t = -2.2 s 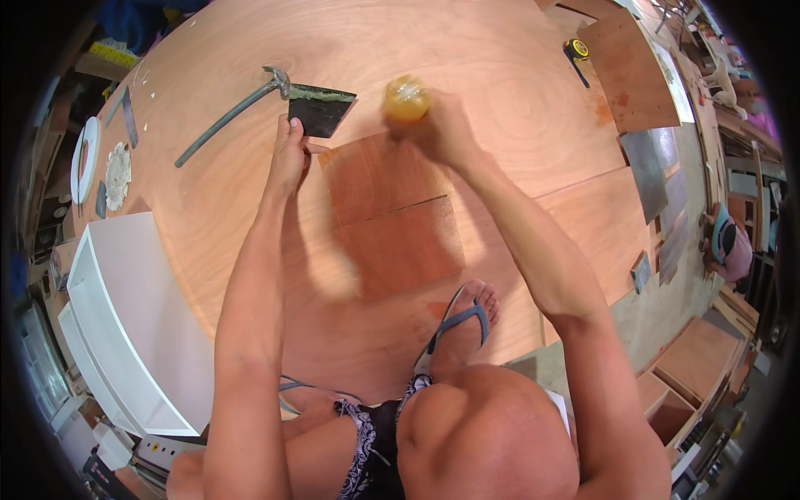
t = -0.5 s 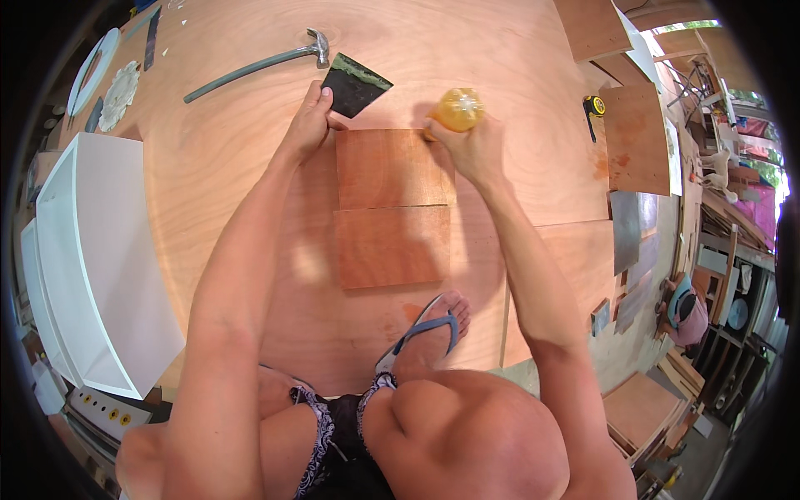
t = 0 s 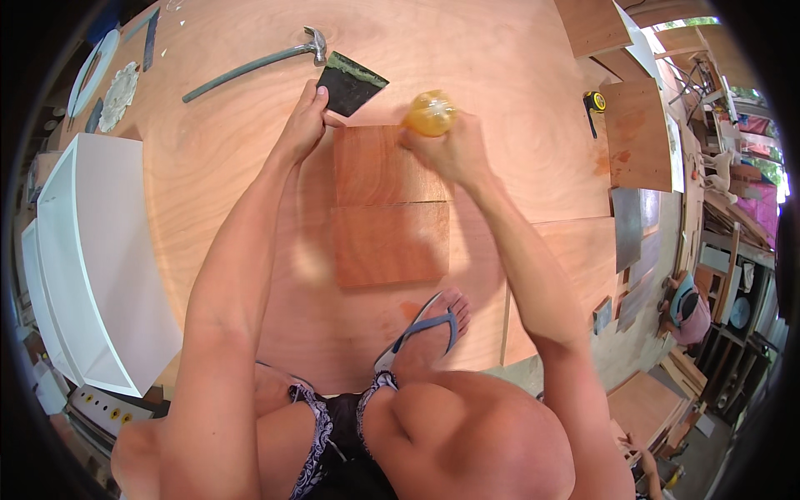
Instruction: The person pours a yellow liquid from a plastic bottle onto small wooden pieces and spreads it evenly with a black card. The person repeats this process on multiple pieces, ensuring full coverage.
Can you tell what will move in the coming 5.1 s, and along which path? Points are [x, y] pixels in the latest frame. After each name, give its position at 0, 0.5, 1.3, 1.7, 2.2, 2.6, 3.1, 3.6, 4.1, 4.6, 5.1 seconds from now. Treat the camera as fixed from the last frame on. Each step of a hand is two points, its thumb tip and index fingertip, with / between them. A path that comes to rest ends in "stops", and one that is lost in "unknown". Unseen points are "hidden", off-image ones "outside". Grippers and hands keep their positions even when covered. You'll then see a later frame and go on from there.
plastic bottle of yellow liquid: [429, 116] [463, 142] [470, 160] [462, 113] [454, 133] [461, 117] [480, 104] [524, 110] [535, 178] [528, 175] [528, 175]
black spreader card: [350, 84] [351, 86] [347, 85] [350, 84] [349, 85] [349, 85] [348, 87] [346, 88] [336, 87] [323, 87] [312, 72]
left hand: [324, 84]/[334, 88] [323, 86]/[336, 91] [321, 88]/[334, 93] [322, 86]/[333, 90] [322, 85]/[333, 88] [323, 82]/[334, 88] [323, 85]/[336, 89] [321, 86]/[334, 91] [312, 85]/[323, 93] [301, 88]/[313, 93] [288, 81]/[300, 80]
right hand: [406, 126]/[421, 119] [441, 138]/[448, 132] [447, 164]/[455, 156] [435, 126]/[443, 120] [431, 142]/[440, 134] [440, 124]/[445, 117] [454, 111]/[462, 107] [512, 96]/[510, 100] [528, 166]/[521, 165] [522, 200]/[496, 193] [661, 434]/[656, 414]

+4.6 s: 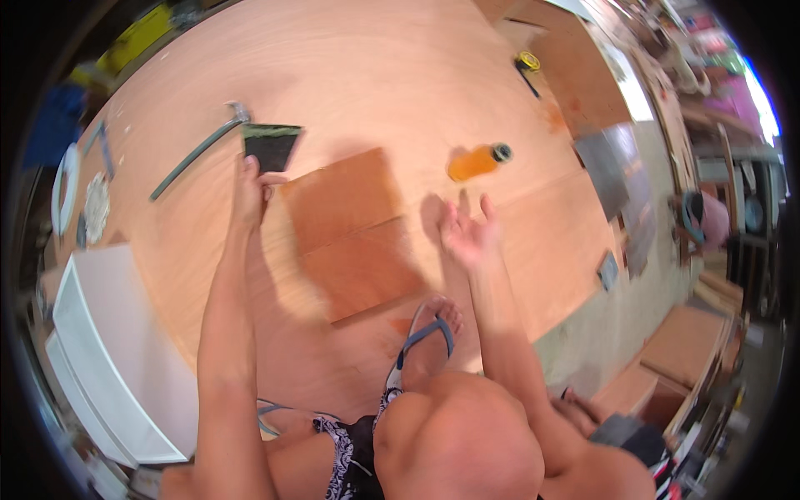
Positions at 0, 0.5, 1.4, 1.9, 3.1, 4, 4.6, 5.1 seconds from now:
black spreader card: [270, 146] [254, 138] [281, 99] [324, 97] [365, 126] [374, 113] [340, 107] [334, 133]
left hand: [252, 153]/[264, 154] [236, 152]/[246, 148] [273, 127]/[274, 119] [279, 123]/[301, 128] [284, 193]/[288, 180] stops
right hand: [483, 191]/[454, 193] [579, 451]/[608, 411] [529, 216]/[518, 187] [359, 88]/[349, 81] [409, 120]/[359, 103] [373, 111]/[365, 100] [341, 96]/[329, 90] [334, 132]/[333, 128]

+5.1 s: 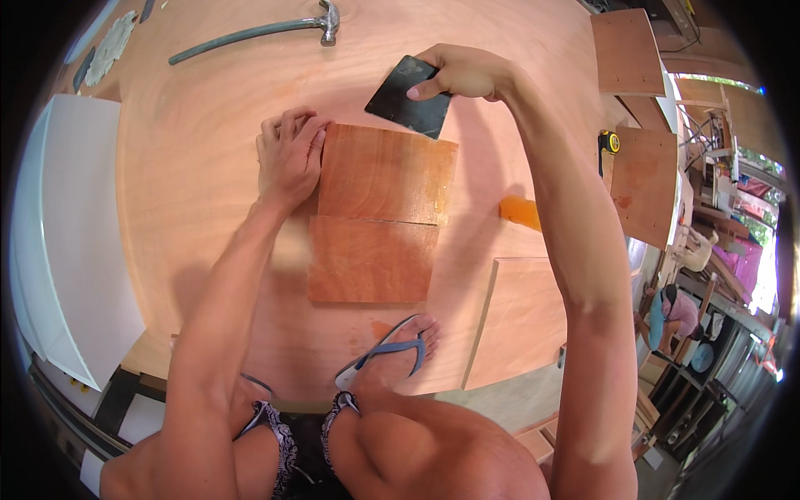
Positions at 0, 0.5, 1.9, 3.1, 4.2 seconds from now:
black spreader card: [410, 97] [419, 59] [454, 86] [480, 246] [474, 230]
left hand: [319, 132]/[328, 123] [321, 131]/[329, 122] [321, 132]/[328, 122] [299, 228]/[310, 201] [302, 224]/[310, 214]
right hand: [413, 96]/[410, 91] [431, 66]/[417, 48] [466, 72]/[460, 55] [504, 216]/[466, 205] [506, 217]/[473, 204]

